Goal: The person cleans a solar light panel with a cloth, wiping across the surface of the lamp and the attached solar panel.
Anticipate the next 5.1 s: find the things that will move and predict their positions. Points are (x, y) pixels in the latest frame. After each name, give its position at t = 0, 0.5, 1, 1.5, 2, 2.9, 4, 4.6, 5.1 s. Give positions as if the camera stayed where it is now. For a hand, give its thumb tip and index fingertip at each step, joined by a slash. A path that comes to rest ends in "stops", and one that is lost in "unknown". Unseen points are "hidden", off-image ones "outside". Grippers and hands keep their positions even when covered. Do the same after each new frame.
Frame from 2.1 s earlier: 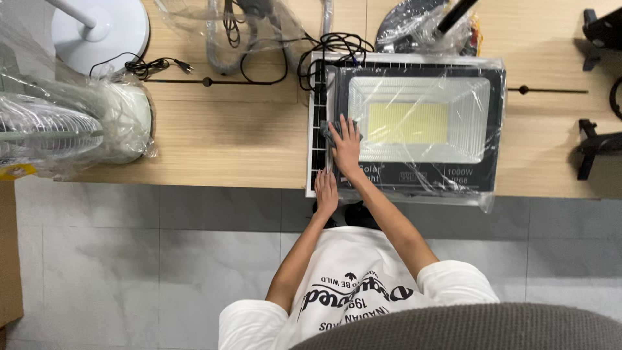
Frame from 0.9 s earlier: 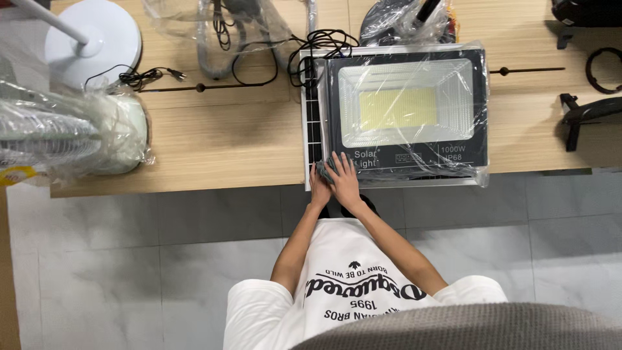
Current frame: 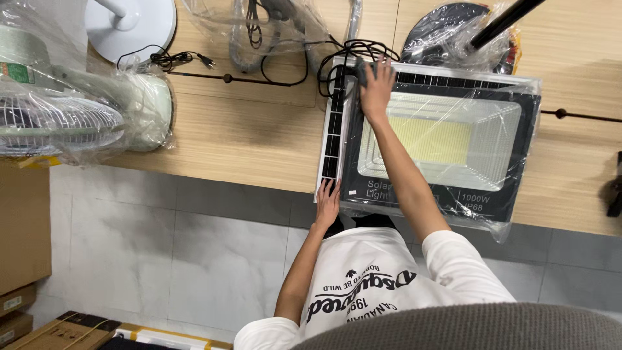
dark grey cleaning cloth: (373, 74) (369, 161) (364, 195) (385, 92) (374, 158) (414, 94) (401, 181) (438, 95) (414, 201)
left hand: (339, 192)/(341, 177) (338, 195)/(341, 184) (346, 167)/(339, 152) (349, 166)/(339, 151) (351, 168)/(339, 153) (351, 167)/(339, 151) (372, 180)/(369, 163) (379, 174)/(377, 158) (369, 176)/(368, 166)
right hand: (362, 87)/(366, 62) (363, 174)/(365, 151) (355, 207)/(357, 184) (372, 107)/(376, 80) (367, 169)/(366, 147) (399, 100)/(401, 76) (390, 192)/(396, 169) (424, 110)/(430, 83) (404, 215)/(410, 192)

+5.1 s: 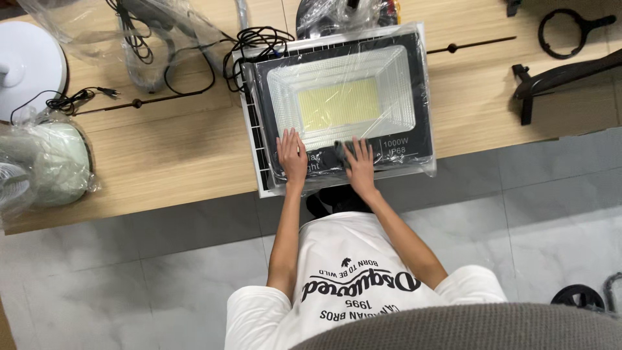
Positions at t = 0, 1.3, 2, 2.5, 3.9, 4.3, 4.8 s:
dark grey cleaning cloth: (351, 152) (364, 125) (379, 121) (378, 61) (392, 83) (400, 144) (391, 192)
left hand: (302, 140)/(298, 131) (334, 152)/(326, 136) (351, 153)/(348, 139) (349, 147)/(347, 133) (368, 148)/(363, 135) (358, 163)/(357, 149) (353, 172)/(350, 156)
right hand: (347, 169)/(343, 144) (359, 143)/(358, 118) (369, 132)/(372, 109) (365, 73)/(370, 49) (387, 96)/(390, 72) (391, 157)/(400, 133) (388, 195)/(400, 175)

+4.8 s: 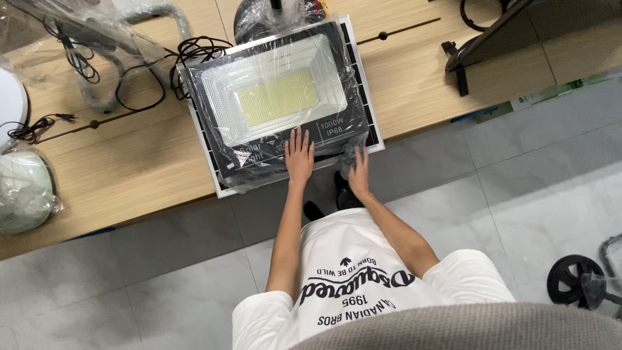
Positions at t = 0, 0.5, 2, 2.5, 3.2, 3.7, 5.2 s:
dark grey cleaning cloth: (352, 158) (373, 96) (364, 77) (382, 119) (352, 21) (349, 25) (354, 49)
left hand: (313, 145)/(307, 130) (341, 114)/(336, 102) (314, 87)/(302, 73) (314, 85)/(301, 71) (315, 90)/(304, 74) (309, 85)/(299, 68) (308, 89)/(296, 74)
right hand: (350, 162)/(357, 141) (372, 100)/(378, 89) (355, 89)/(355, 76) (376, 130)/(371, 117) (342, 33)/(342, 18) (341, 41)/(340, 25) (344, 58)/(343, 43)

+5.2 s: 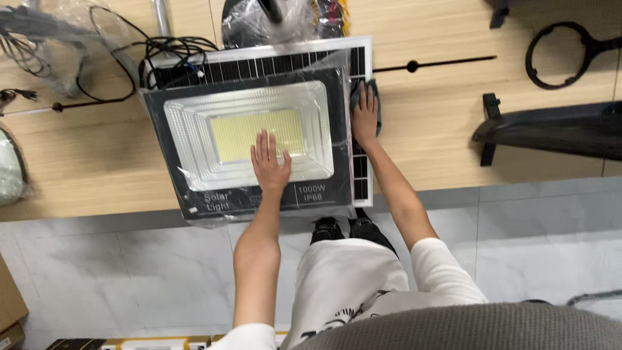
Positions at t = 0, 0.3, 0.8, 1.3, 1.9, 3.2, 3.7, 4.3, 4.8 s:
dark grey cleaning cloth: (365, 103) (369, 43) (365, 89) (367, 186) (363, 104) (364, 43) (366, 82) (382, 51) (363, 107)
right hand: (351, 109)/(354, 93) (365, 55)/(371, 47) (356, 105)/(358, 89) (358, 202)/(359, 190) (355, 121)/(357, 108) (356, 51)/(367, 37) (361, 117)/(363, 106) (384, 62)/(387, 54) (355, 121)/(354, 103)

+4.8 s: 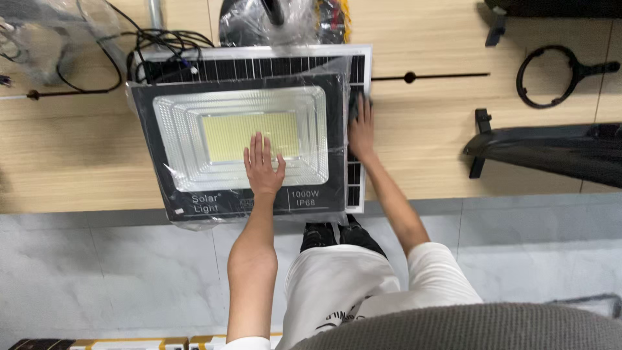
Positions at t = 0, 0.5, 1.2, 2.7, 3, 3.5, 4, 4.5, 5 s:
dark grey cleaning cloth: (359, 107) (360, 80) (360, 117) (354, 204) (351, 159) (354, 61) (351, 111) (349, 186) (258, 220)
left hand: (278, 154)/(266, 136) (278, 155)/(266, 137) (279, 151)/(267, 134) (269, 161)/(255, 147) (268, 156)/(255, 140) (273, 156)/(259, 139) (268, 153)/(254, 135) (223, 158)/(229, 152) (198, 197)/(183, 180)
right hand: (350, 120)/(350, 102) (349, 93)/(350, 75) (350, 131)/(351, 117) (346, 216)/(349, 197) (344, 173)/(344, 154) (342, 78)/(347, 57) (345, 127)/(346, 112) (335, 199)/(343, 187) (251, 225)/(261, 214)

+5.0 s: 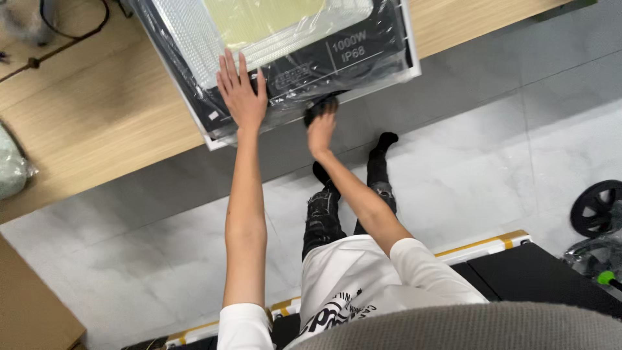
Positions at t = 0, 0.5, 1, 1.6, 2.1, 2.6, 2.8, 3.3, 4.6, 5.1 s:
dark grey cleaning cloth: (320, 110) (276, 135) (372, 85) (298, 108) (249, 117) (223, 95) (229, 96) (199, 33) (190, 20) (186, 4)
left hand: (260, 74)/(240, 53) (254, 76)/(231, 55) (252, 75)/(232, 54) (262, 59)/(239, 40) (240, 142)/(235, 131) (241, 113)/(226, 96) (247, 106)/(229, 93) (211, 34)/(198, 23) (201, 14)/(191, 6) (197, 23)/(181, 14)
right hand: (314, 119)/(320, 102) (276, 140)/(274, 134) (373, 88)/(373, 74) (301, 120)/(302, 109) (262, 129)/(257, 115) (241, 110)/(229, 93) (252, 24)/(249, 13) (243, 22)/outside (246, 21)/outside (251, 17)/outside

